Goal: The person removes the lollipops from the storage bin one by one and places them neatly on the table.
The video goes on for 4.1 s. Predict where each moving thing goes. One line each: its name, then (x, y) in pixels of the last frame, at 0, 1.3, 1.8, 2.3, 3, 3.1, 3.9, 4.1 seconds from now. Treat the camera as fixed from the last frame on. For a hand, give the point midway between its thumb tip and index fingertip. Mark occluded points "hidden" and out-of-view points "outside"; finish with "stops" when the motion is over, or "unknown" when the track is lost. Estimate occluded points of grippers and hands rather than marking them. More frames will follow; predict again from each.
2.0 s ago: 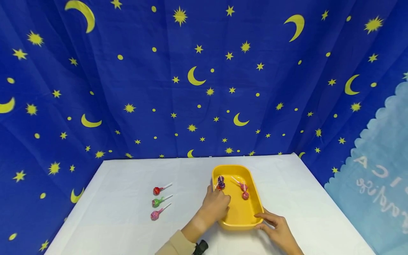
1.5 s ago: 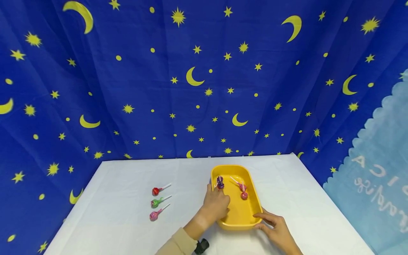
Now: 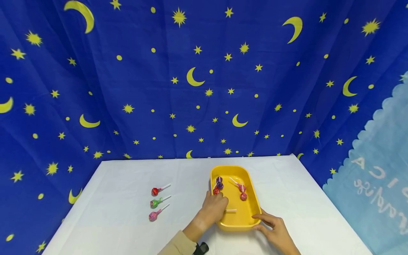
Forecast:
green lollipop: (228, 210) (227, 205) (225, 203) (214, 200) (191, 209) (187, 211) (163, 224) (158, 227)
left hand: (220, 208) (224, 210) (225, 206) (215, 202) (193, 212) (190, 214) (164, 229) (158, 231)

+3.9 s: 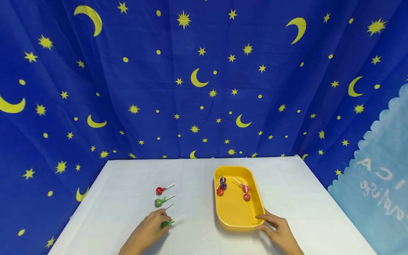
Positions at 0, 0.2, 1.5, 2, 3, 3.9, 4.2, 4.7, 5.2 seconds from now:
green lollipop: (167, 223) (162, 225) (161, 225) (160, 226) stops
left hand: (168, 227) (162, 229) (159, 227) (168, 220) (219, 205) (238, 197) (243, 198) (246, 200) (247, 201)

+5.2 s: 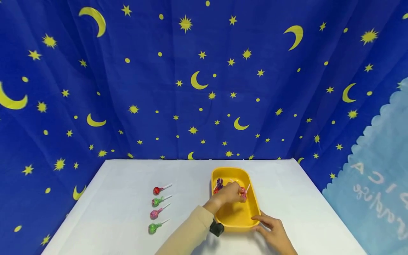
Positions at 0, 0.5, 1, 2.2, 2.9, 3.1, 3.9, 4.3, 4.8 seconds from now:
pink lollipop: (244, 196) (244, 196) (245, 197) (239, 210) (236, 198) (234, 195) (214, 179) (197, 173) (186, 178)
left hand: (243, 202) (241, 195) (244, 197) (238, 207) (232, 201) (231, 197) (215, 178) (196, 175) (186, 181)

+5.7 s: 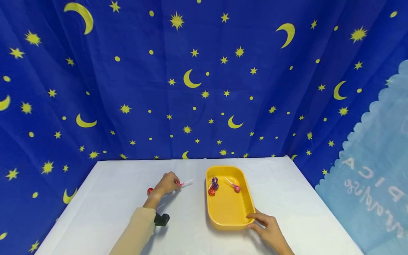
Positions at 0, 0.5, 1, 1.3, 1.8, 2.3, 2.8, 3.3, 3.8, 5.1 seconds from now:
left hand: (178, 187) (177, 188) (177, 188) (177, 187) (177, 186) (187, 180) (207, 179) (213, 182) (218, 182) (217, 191)

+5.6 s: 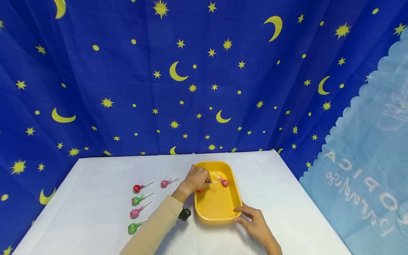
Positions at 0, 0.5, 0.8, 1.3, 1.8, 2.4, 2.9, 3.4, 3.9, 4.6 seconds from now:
purple lollipop: (208, 182) (207, 177) (204, 175) (200, 174) (182, 173) (170, 180) (168, 189) (168, 191) (168, 192) (165, 195)
left hand: (208, 184) (207, 180) (206, 177) (202, 176) (185, 174) (172, 183) (168, 193) (168, 196) (169, 195) (171, 186)

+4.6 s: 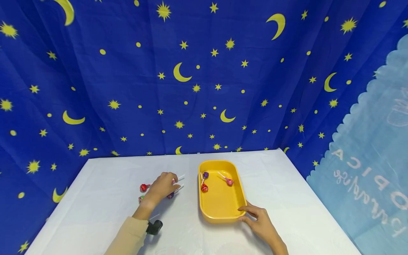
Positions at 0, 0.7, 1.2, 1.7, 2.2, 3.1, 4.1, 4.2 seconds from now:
red lollipop: (204, 187) (204, 187) (204, 187) hidden hidden hidden (214, 192) (214, 192)
left hand: (176, 185) (199, 184) (208, 188) (207, 188) (206, 188) (208, 189) (217, 195) (216, 196)

